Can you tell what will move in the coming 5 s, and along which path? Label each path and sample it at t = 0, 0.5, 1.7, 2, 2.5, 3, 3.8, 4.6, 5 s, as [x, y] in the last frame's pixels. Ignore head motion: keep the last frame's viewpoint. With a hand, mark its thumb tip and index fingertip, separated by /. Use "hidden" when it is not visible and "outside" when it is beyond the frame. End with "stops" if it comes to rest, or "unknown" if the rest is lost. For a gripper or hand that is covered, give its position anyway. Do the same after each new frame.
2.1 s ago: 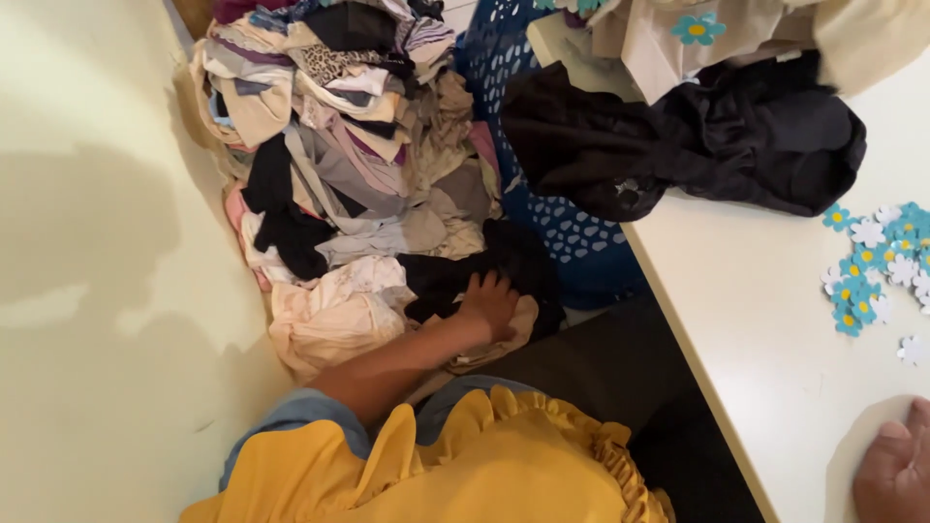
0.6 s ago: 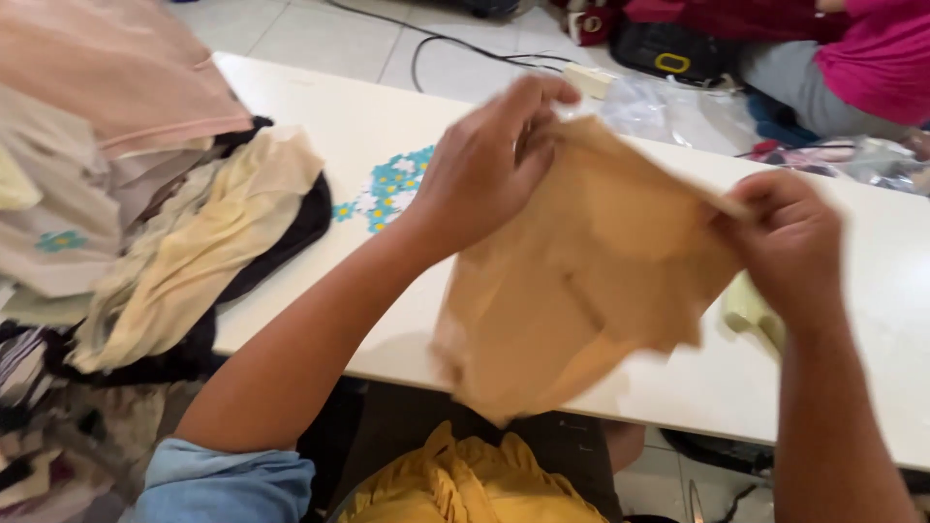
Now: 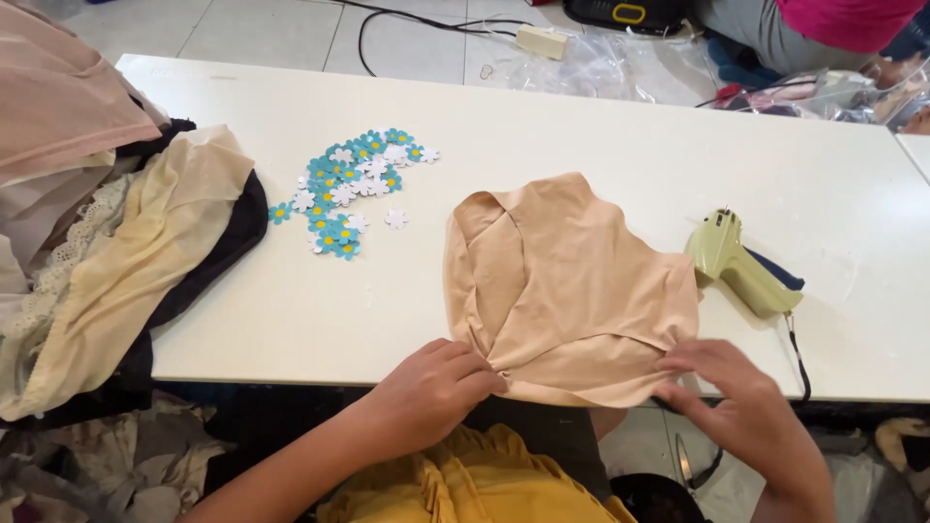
beige underwear: [570, 298] [550, 298] [554, 334] [554, 339] [588, 289] [576, 293] [580, 307] [577, 312] [630, 329]
olive green tagging gun: [738, 264] [738, 264] [738, 264] [738, 264] [738, 264] [738, 264] [741, 255] [822, 288] [583, 311]
left hand: [481, 384]/[500, 387] [423, 312]/[440, 303] [595, 411]/[593, 389] [527, 329]/[540, 329] [505, 192]/[508, 188] [494, 222]/[505, 207] [507, 236]/[504, 252] [502, 235]/[500, 250] [502, 239]/[508, 246]
right hand: [660, 395]/[660, 368] [621, 383]/[634, 364] [603, 408]/[604, 402] [642, 393]/[633, 381] [746, 238]/[737, 238] [740, 250]/[718, 264] [739, 263]/[748, 253] [809, 305]/[754, 252] [590, 312]/[548, 285]

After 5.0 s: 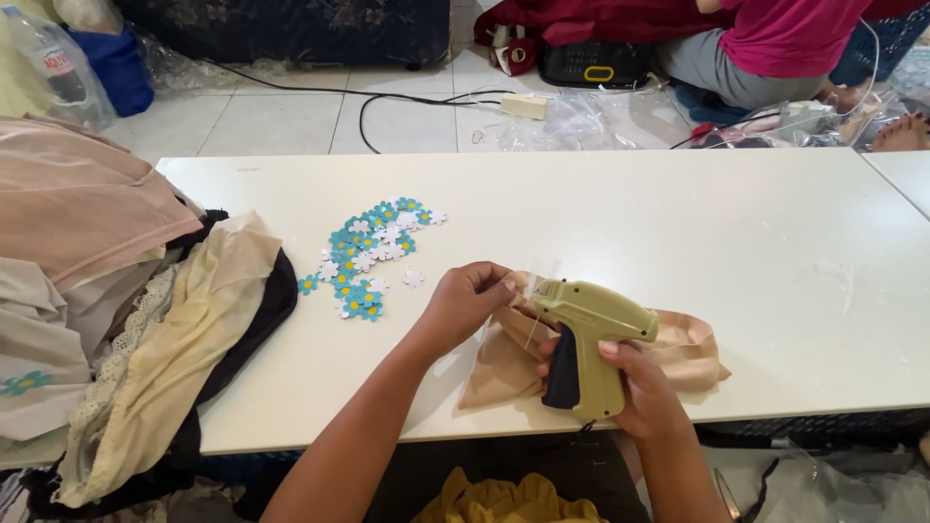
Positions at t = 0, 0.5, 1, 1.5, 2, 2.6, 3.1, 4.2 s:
beige underwear: [639, 356] [648, 352] [663, 347] [657, 342] [662, 344] [671, 347] [666, 349] [646, 350]
left hand: [511, 286]/[516, 291] [517, 284]/[518, 294] [515, 284]/[525, 273] [518, 290]/[525, 277] [527, 286]/[531, 276] [525, 303]/[546, 282] [529, 306]/[543, 283] [392, 261]/[397, 260]
right hand: [600, 343]/[558, 323] [598, 344]/[556, 325] [587, 358]/[555, 308] [578, 352]/[559, 319] [592, 351]/[574, 308] [608, 342]/[582, 306] [601, 361]/[570, 319] [586, 365]/[563, 313]

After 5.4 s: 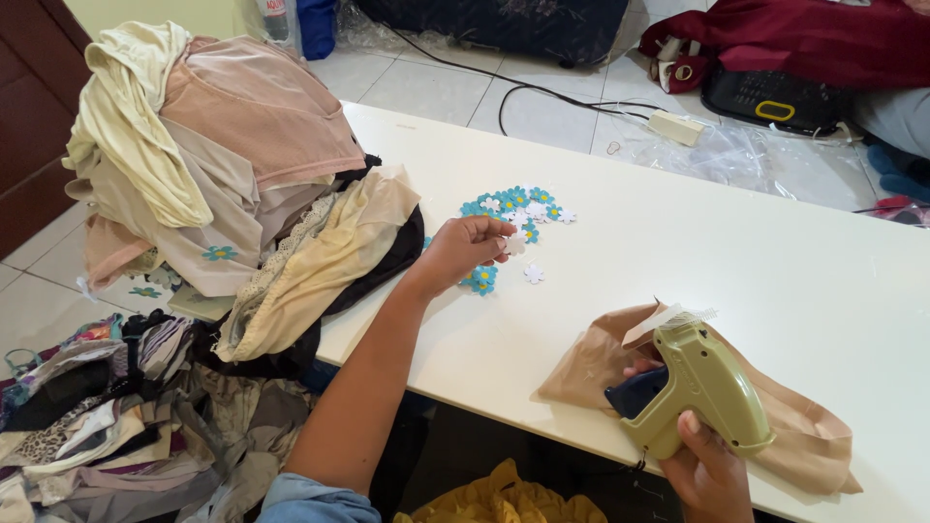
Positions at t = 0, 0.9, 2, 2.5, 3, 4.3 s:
blue and white paper flower tag: [533, 273] [533, 273] [537, 262] [567, 264] stops
left hand: [500, 241]/[513, 236] [484, 239]/[480, 222] [537, 262]/[523, 267] [559, 266]/[558, 263] [561, 271]/[557, 279] [561, 263]/[556, 257]

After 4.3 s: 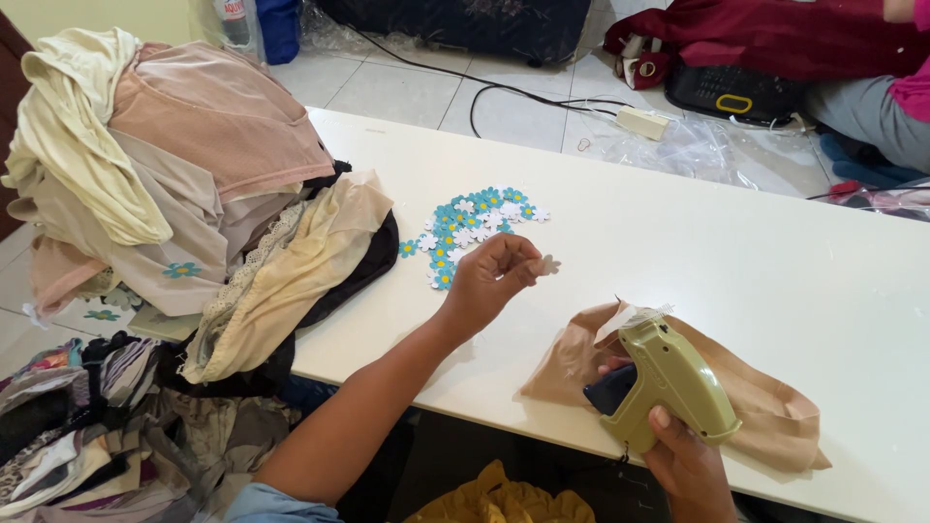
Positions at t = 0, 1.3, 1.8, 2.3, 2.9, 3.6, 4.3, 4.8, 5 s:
beige underwear: [744, 404] [742, 399] [751, 403] [761, 405] stops
olive green tagging gun: [664, 381] [660, 380] [665, 376] [677, 373] stops
blue and white paper flower tag: [548, 264] [542, 261] [577, 279] [606, 295] [607, 297] [604, 303] [615, 301] [608, 302] [610, 309]
left hand: [537, 266]/[532, 260] [533, 258]/[541, 259] [570, 279]/[565, 260] [597, 300]/[597, 289] [597, 312]/[603, 297] [597, 316]/[605, 296] [592, 322]/[610, 299] [589, 310]/[603, 298] [592, 314]/[604, 307]
right hand: [654, 407]/[628, 351] [651, 407]/[626, 350] [669, 400]/[661, 360] [692, 388]/[647, 346] [687, 391]/[645, 348] [684, 391]/[643, 352] [689, 393]/[649, 348] stops

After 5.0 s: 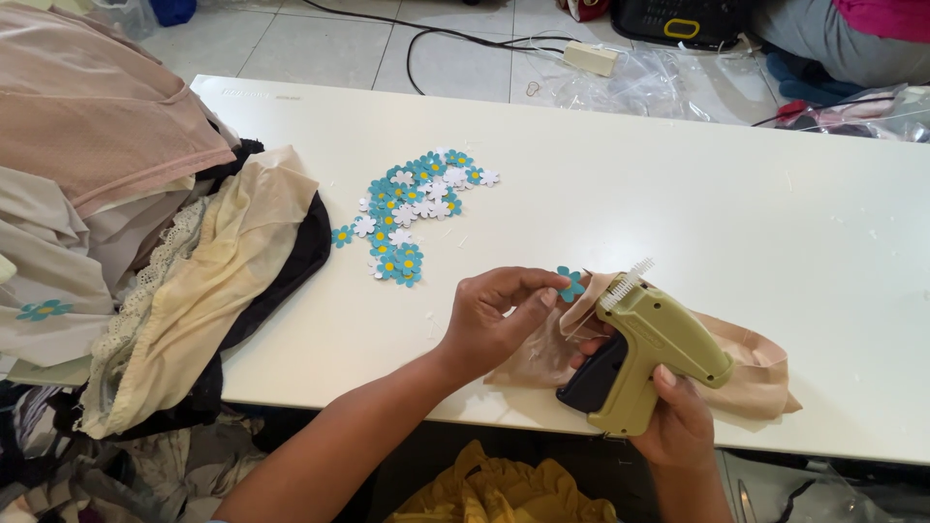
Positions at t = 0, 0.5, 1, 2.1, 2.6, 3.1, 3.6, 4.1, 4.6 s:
olive green tagging gun: [651, 347] [646, 348] [639, 350] [650, 349] [641, 354] [633, 353] [631, 353] [632, 352] [627, 313]
blue and white paper flower tag: [570, 283] [551, 284] [546, 273] [573, 310] [559, 291] [548, 283] [550, 281] [551, 284] [560, 242]
left hand: [550, 294]/[562, 284] [558, 294]/[547, 283] [553, 279]/[554, 273] [572, 333]/[571, 325] [562, 296]/[559, 290] [557, 288]/[548, 283] [551, 285]/[548, 283] [554, 287]/[546, 280] [560, 243]/[551, 246]
right hand: [661, 370]/[616, 320] [654, 372]/[609, 327] [645, 373]/[605, 327] [659, 372]/[613, 322] [644, 376]/[606, 327] [635, 373]/[599, 328] [630, 372]/[602, 325] [634, 371]/[625, 332] [623, 332]/[615, 307]

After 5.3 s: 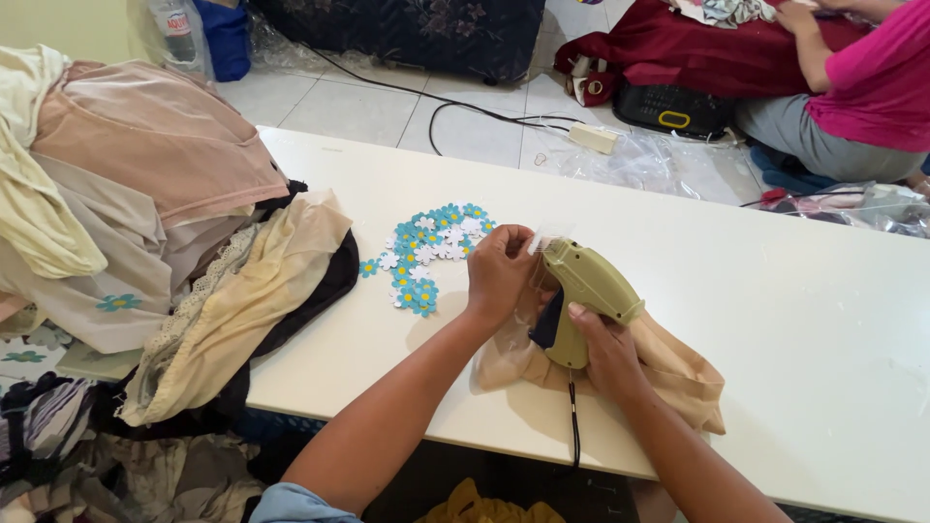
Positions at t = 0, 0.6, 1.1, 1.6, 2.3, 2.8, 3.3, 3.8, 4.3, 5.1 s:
left hand: [533, 241]/[531, 241] [527, 239]/[526, 238] [534, 247]/[528, 241] [536, 243]/[530, 236] [534, 241]/[531, 237] [538, 242]/[540, 237] [541, 262]/[544, 249] [542, 266]/[545, 256] [545, 266]/[546, 260] [540, 260]/[539, 253]
right hand: [571, 299]/[561, 296] [574, 305]/[567, 298] [569, 305]/[558, 300] [568, 293]/[552, 301] [575, 287]/[558, 289] [581, 290]/[580, 279] [569, 307]/[572, 292] [555, 308]/[554, 293] [558, 319]/[559, 315] [554, 307]/[548, 299]

